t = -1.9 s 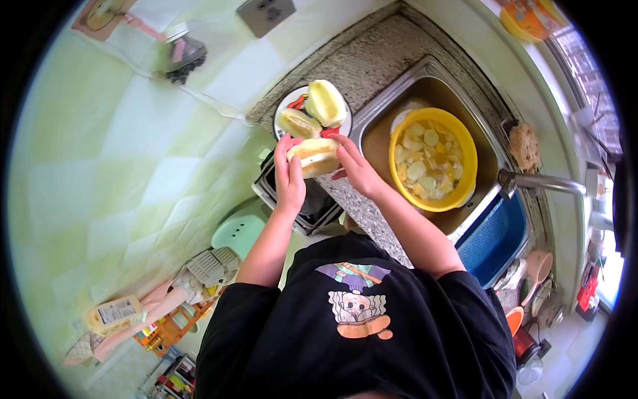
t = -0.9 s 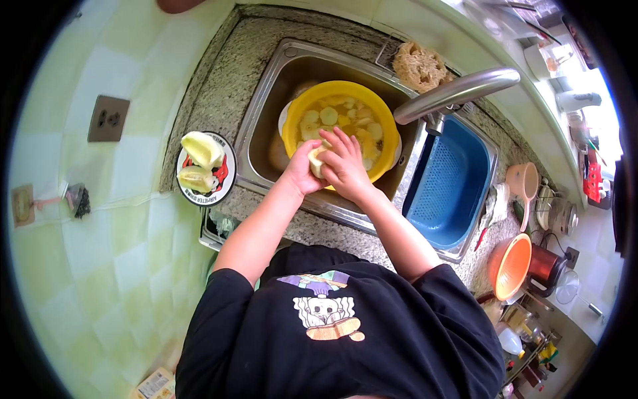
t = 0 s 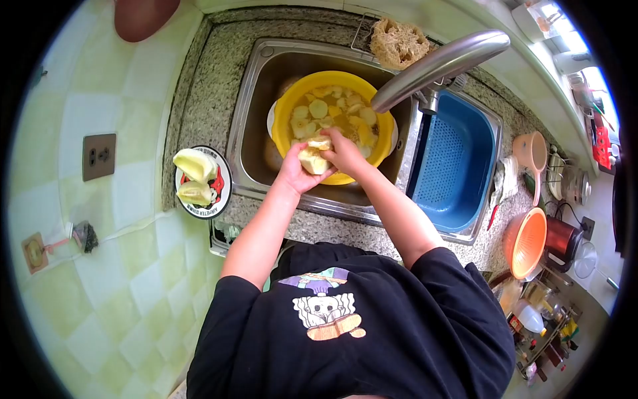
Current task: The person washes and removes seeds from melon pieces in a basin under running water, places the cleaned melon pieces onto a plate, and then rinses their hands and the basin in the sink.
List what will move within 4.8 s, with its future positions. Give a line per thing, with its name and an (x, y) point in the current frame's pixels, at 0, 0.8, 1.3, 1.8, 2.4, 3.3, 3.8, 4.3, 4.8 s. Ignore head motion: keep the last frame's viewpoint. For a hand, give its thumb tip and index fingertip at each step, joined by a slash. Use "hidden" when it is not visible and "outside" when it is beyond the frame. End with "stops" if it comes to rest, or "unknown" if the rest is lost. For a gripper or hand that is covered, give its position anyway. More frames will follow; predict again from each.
peeled melon wedge: (314, 158) (320, 149) (314, 148) (330, 144) (339, 141) (318, 141) (322, 155) (324, 166) (317, 151)
left hand: (307, 143)/(327, 139) (309, 138)/(327, 133) (301, 138)/(321, 134) (338, 156)/(330, 143) (306, 129)/(314, 129) (320, 132)/(315, 119) (318, 135)/(321, 134) (317, 137)/(332, 146) (318, 152)/(315, 136)
right hand: (320, 152)/(325, 133) (320, 148)/(328, 128) (344, 128)/(351, 111) (336, 141)/(340, 129) (344, 138)/(348, 127) (332, 160)/(333, 145) (326, 152)/(337, 144) (318, 161)/(321, 141) (340, 128)/(341, 118)

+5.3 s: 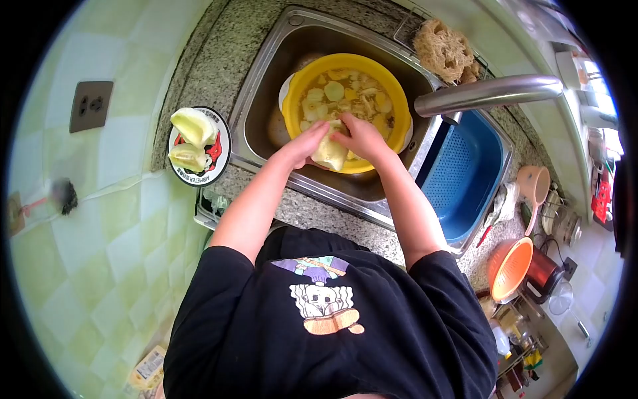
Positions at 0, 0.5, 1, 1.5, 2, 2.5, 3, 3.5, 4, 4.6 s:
peeled melon wedge: (330, 148) (329, 139) (333, 135) (325, 124) (328, 128) (300, 130) (176, 196) (178, 194) (179, 192) (182, 163)
left hand: (329, 125)/(332, 124) (335, 140)/(331, 124) (334, 137)/(330, 115) (327, 121)/(327, 114) (330, 127)/(322, 114) (291, 132)/(282, 114) (173, 198)/(166, 192) (174, 196)/(169, 190) (176, 195)/(171, 189) (182, 170)/(167, 164)
right hand: (336, 135)/(342, 121) (354, 123)/(359, 108) (349, 120)/(352, 111) (379, 107)/(373, 108) (351, 121)/(354, 112) (336, 112)/(331, 96) (174, 157)/(167, 150) (181, 163)/(177, 155) (176, 162)/(172, 161) (170, 149)/(164, 138)

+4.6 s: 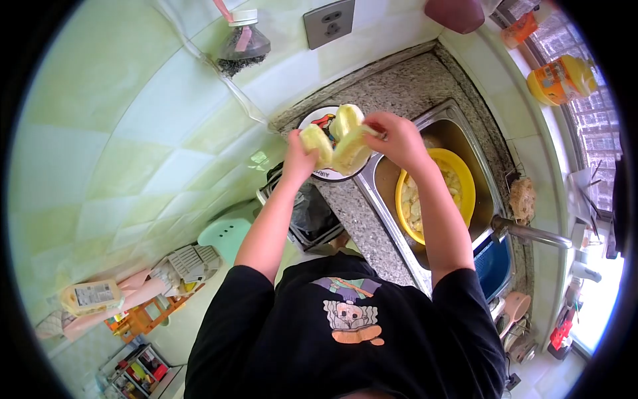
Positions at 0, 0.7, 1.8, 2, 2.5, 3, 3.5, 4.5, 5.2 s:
peeled melon wedge: (316, 144) (346, 131) stops
narrow peeled melon wedge: (352, 150) (438, 212) (439, 219) (432, 217) (428, 208) (423, 214) (437, 210) (450, 218) (434, 213)
broad peeled melon wedge: (347, 120) (356, 131) (332, 146) stops
left hand: (313, 150)/(299, 132) (354, 153)/(371, 119) (448, 202)/(452, 212) (443, 202)/(449, 212) (431, 199)/(437, 207) (428, 204)/(435, 215) (445, 217)/(446, 211) (446, 184)/(445, 185) (439, 213)/(437, 208)
right hand: (370, 138)/(369, 124) (457, 212)/(460, 206) (449, 228)/(453, 220) (445, 224)/(448, 219) (445, 211)/(451, 202) (441, 208)/(442, 209) (449, 211)/(440, 209) (465, 218)/(460, 213) (463, 208)/(461, 210)

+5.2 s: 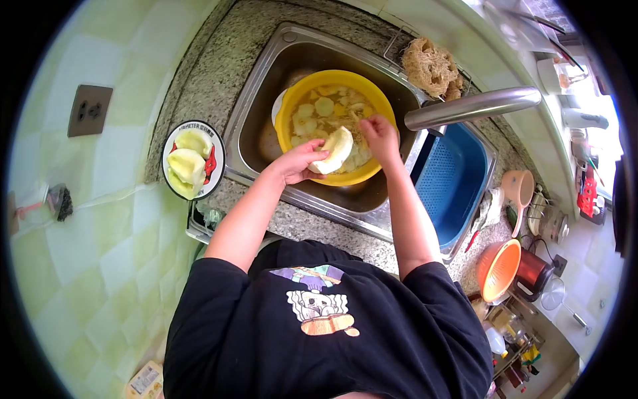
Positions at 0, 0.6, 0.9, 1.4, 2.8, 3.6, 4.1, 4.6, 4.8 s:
narrow peeled melon wedge: (333, 151) (327, 131) (323, 133) (331, 132) (389, 136) (186, 160) (178, 170) stops
left hand: (328, 151)/(330, 144) (325, 139)/(319, 126) (318, 141)/(317, 126) (321, 146)/(315, 131) (336, 121)/(340, 117) (172, 189)/(163, 183) (167, 184)/(154, 177) (312, 157)/(314, 150) (335, 142)/(340, 143)
right hand: (361, 124)/(363, 126) (328, 141)/(335, 136) (362, 116)/(356, 116) (314, 139)/(348, 113) (396, 133)/(394, 130) (171, 153)/(179, 147) (239, 137)/(239, 132) (399, 151)/(400, 145) (414, 134)/(422, 125)

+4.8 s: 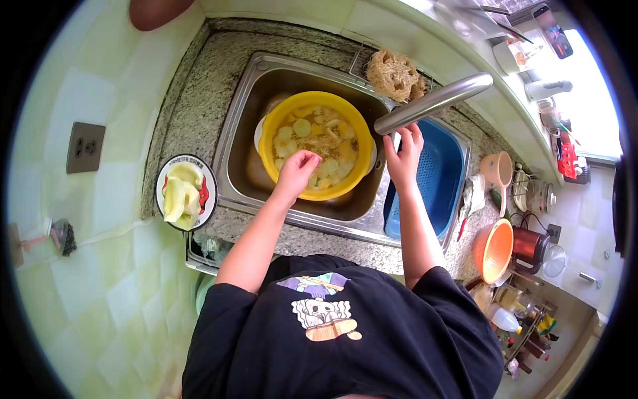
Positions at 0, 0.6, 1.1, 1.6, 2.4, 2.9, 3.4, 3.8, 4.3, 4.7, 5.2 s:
clump of melon peels and pulp: (319, 143) (319, 143) (319, 143) (317, 157) (321, 176) (327, 175) (337, 156) (335, 163) (343, 164) (340, 170) (247, 233)
left hand: (317, 158)/(321, 158) (345, 122)/(360, 121) (338, 147)/(340, 144) (307, 125)/(304, 109) (309, 154)/(315, 165) (312, 147)/(320, 149) (320, 131)/(327, 130) (324, 136)/(332, 135) (334, 135)/(347, 136) (330, 144)/(340, 143) (230, 230)/(233, 214)
right hand: (386, 138)/(393, 130) (356, 136)/(357, 124) (377, 131)/(373, 124) (310, 125)/(309, 111) (319, 152)/(321, 160) (315, 146)/(310, 151) (328, 130)/(322, 131) (331, 138)/(325, 137) (341, 138)/(333, 136) (334, 143)/(326, 140) (239, 222)/(233, 210)

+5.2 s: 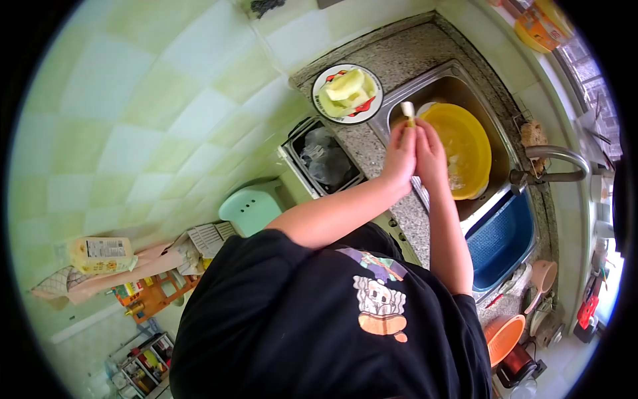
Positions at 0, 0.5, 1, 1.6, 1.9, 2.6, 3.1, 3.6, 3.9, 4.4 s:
clump of melon peels and pulp: (415, 143) (318, 155) hidden hidden hidden (333, 158) stops
small handful of melon seeds and scraps: (455, 174) (455, 174) (455, 174) (455, 174) (444, 174) (436, 176) (456, 170) (452, 178) (451, 178) (449, 165)
left hand: (408, 128)/(413, 123) (312, 143)/(326, 147) (317, 138)/(322, 136) (454, 135)/(456, 128) (445, 148)/(441, 147) (435, 164)/(440, 167) (455, 155)/(460, 158) (451, 163)/(455, 166) (448, 164)/(454, 167) (445, 150)/(451, 154)
right hand: (417, 130)/(414, 121) (322, 151)/(326, 143) (329, 154)/(328, 148) (457, 134)/(458, 130) (451, 148)/(450, 148) (446, 164)/(440, 166) (467, 156)/(460, 161) (462, 165)/(457, 172) (461, 166)/(456, 172) (458, 155)/(454, 158)

